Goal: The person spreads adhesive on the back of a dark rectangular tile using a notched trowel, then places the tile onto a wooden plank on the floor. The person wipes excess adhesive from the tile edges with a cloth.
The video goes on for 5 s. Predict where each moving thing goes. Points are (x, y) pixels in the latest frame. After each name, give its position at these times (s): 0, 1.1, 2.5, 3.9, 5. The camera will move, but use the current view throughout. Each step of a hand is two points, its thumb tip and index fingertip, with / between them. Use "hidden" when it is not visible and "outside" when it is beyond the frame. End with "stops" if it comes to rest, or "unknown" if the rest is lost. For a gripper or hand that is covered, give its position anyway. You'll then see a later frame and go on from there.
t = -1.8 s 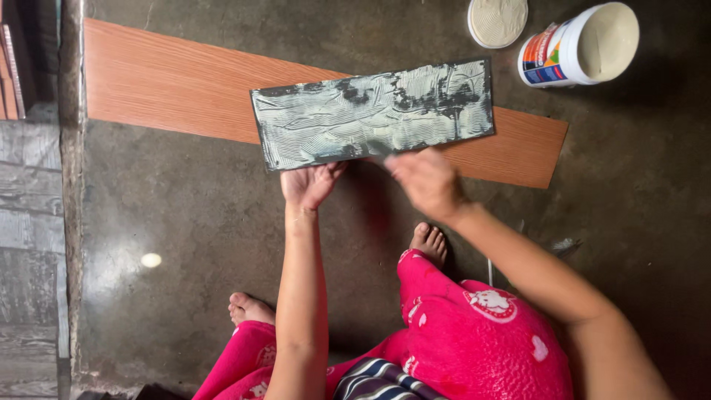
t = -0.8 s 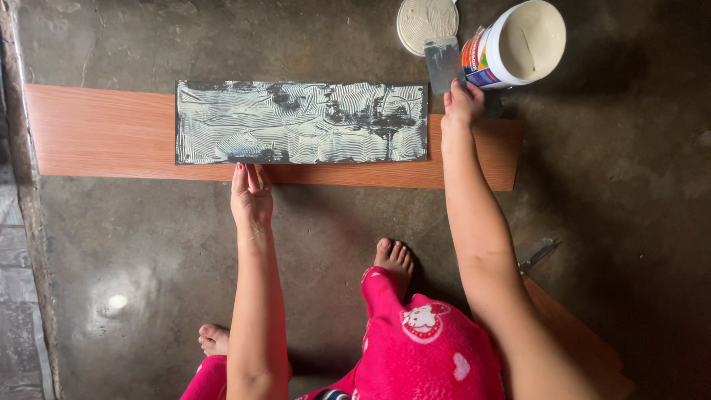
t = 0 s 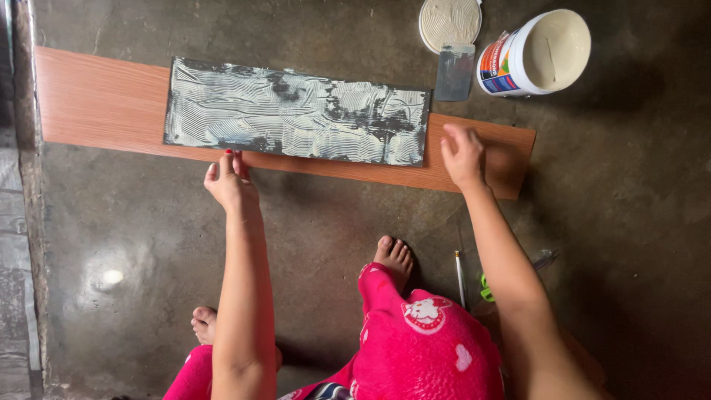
short wood-grain tile with dark back: (298, 112) (122, 91) outside (116, 9) (117, 3)
left hand: (226, 153)/(212, 162) (9, 192)/outside outside outside outside
right hand: (442, 138)/(446, 127) (320, 18)/(323, 10) outside outside outside

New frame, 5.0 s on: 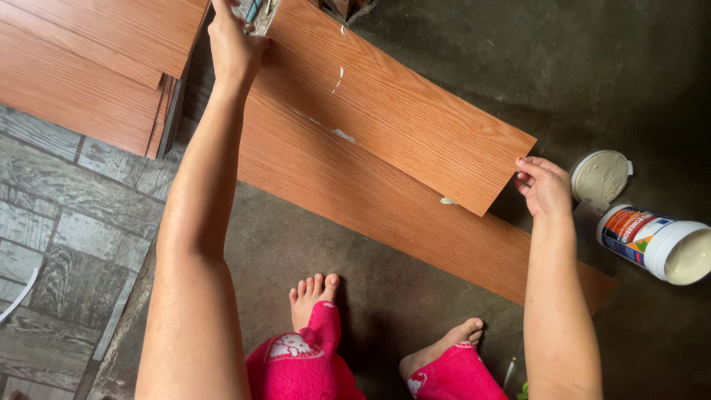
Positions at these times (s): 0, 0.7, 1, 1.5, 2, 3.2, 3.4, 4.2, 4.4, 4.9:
left hand: (266, 38)/(234, 3) (263, 33)/(239, 8) (261, 39)/(232, 3) (255, 36)/(227, 2) (281, 133)/(240, 95) (295, 78)/(276, 16) (295, 80)/(275, 16) (294, 81)/(269, 20) (296, 82)/(270, 21) (304, 92)/(285, 16)
right hand: (521, 160)/(524, 160) (519, 157)/(523, 157) (514, 160)/(517, 161) (513, 159)/(517, 159) (514, 159)/(518, 158) (501, 159)/(503, 158) (501, 157)/(503, 159) (499, 162)/(501, 164) (499, 162)/(501, 164) (498, 156)/(500, 159)

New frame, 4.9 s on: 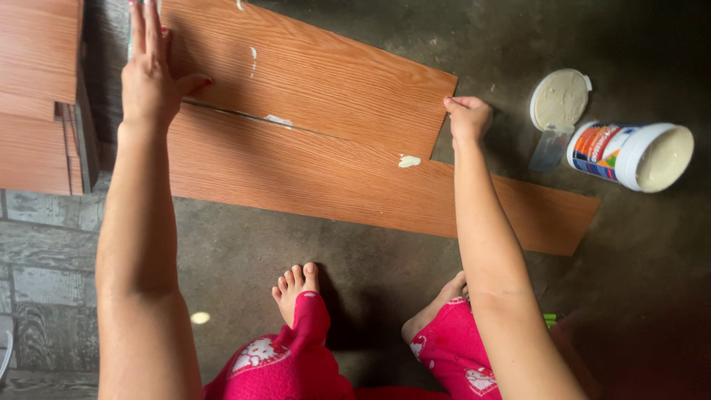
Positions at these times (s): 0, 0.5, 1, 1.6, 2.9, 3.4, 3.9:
short wood-grain tile with dark back: (311, 80) (310, 75) (313, 76) (293, 74) stops
mauve cloth: hidden hidden hidden hidden outside outside (229, 263)
left hand: (209, 83)/(144, 2) (205, 79)/(150, 5) (163, 35)/outside (187, 29)/outside (115, 196)/(58, 200) (118, 192)/(65, 194) (240, 261)/(254, 234)
right hand: (447, 98)/(450, 101) (438, 160)/(445, 150) (439, 99)/(465, 79) (413, 80)/(448, 48) outside outside (255, 224)/(208, 245)

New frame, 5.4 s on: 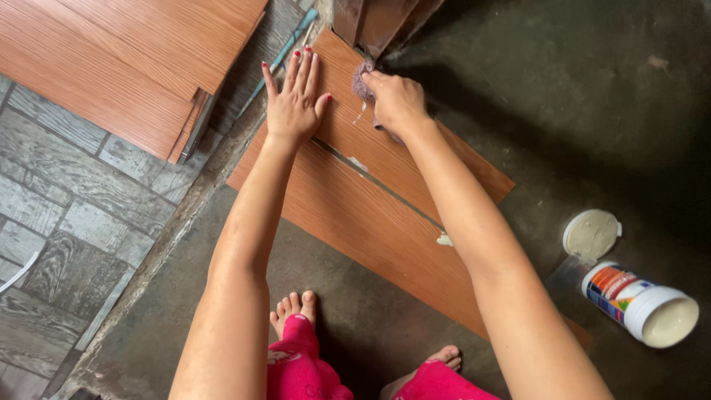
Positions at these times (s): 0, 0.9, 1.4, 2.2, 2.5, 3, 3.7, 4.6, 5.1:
mauve cloth: (367, 87) (432, 145) (322, 43) (442, 166) (455, 224) (525, 275) (464, 212) (428, 119) (338, 82)
left hand: (330, 94)/(313, 55) (310, 107)/(300, 70) (305, 105)/(290, 68) (406, 237)/(406, 208) (427, 302)/(406, 258) (428, 333)/(410, 285) (318, 116)/(319, 84) (316, 119)/(299, 84) (315, 121)/(298, 85)
right hand: (385, 91)/(364, 75) (417, 120)/(440, 94) (332, 64)/(320, 31) (441, 164)/(444, 135) (456, 187)/(452, 185) (537, 232)/(500, 203) (457, 203)/(479, 178) (406, 130)/(396, 121) (319, 99)/(315, 93)

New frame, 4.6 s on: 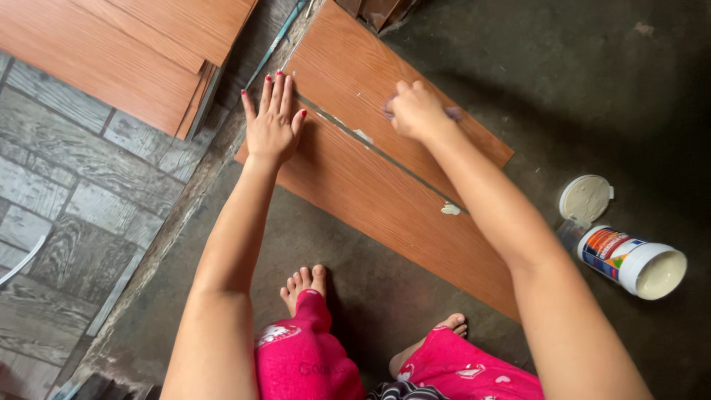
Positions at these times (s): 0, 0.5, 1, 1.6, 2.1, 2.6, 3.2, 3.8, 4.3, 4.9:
mauve cloth: (417, 111) (326, 75) (377, 120) (534, 227) (534, 227) (534, 227) (534, 227) (545, 216) (440, 93) (522, 176)
left hand: (305, 113)/(286, 78) (303, 116)/(285, 79) (305, 110)/(287, 79) (285, 88)/(281, 92) (287, 90)/(279, 84) (285, 88)/(280, 87) (283, 90)/(280, 89) (329, 95)/(322, 54) (318, 108)/(307, 52) (325, 113)/(312, 55)
right hand: (396, 123)/(385, 114) (307, 92)/(302, 86) (379, 128)/(359, 118) (504, 215)/(509, 213) (474, 210)/(476, 211) (471, 212)/(475, 212) (466, 210)/(469, 211) (526, 214)/(552, 202) (424, 109)/(417, 100) (504, 189)/(499, 167)

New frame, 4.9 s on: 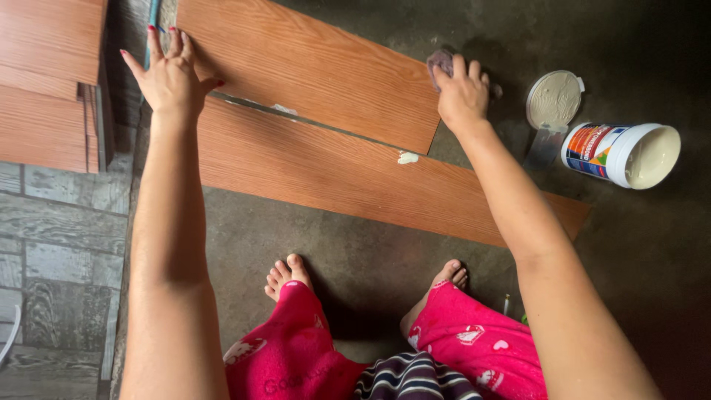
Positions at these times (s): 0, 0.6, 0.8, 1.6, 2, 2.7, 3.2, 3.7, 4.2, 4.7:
mauve cloth: (448, 69) (259, 65) (191, 53) (288, 102) (322, 117) (300, 89) (385, 125) (387, 128) (440, 145) (453, 155)
left hand: (225, 86)/(179, 28) (169, 88)/(161, 44) (163, 84)/(149, 46) (170, 88)/(160, 52) (166, 92)/(160, 51) (228, 93)/(193, 56) (233, 94)/(199, 55) (302, 119)/(286, 81) (310, 125)/(293, 84) (390, 150)/(379, 116)
right hand: (446, 93)/(434, 72) (291, 76)/(254, 47) (202, 76)/(168, 66) (285, 127)/(272, 118) (314, 139)/(305, 132) (291, 114)/(281, 102) (373, 148)/(358, 136) (379, 155)/(357, 153) (424, 168)/(407, 167) (466, 143)/(442, 123)

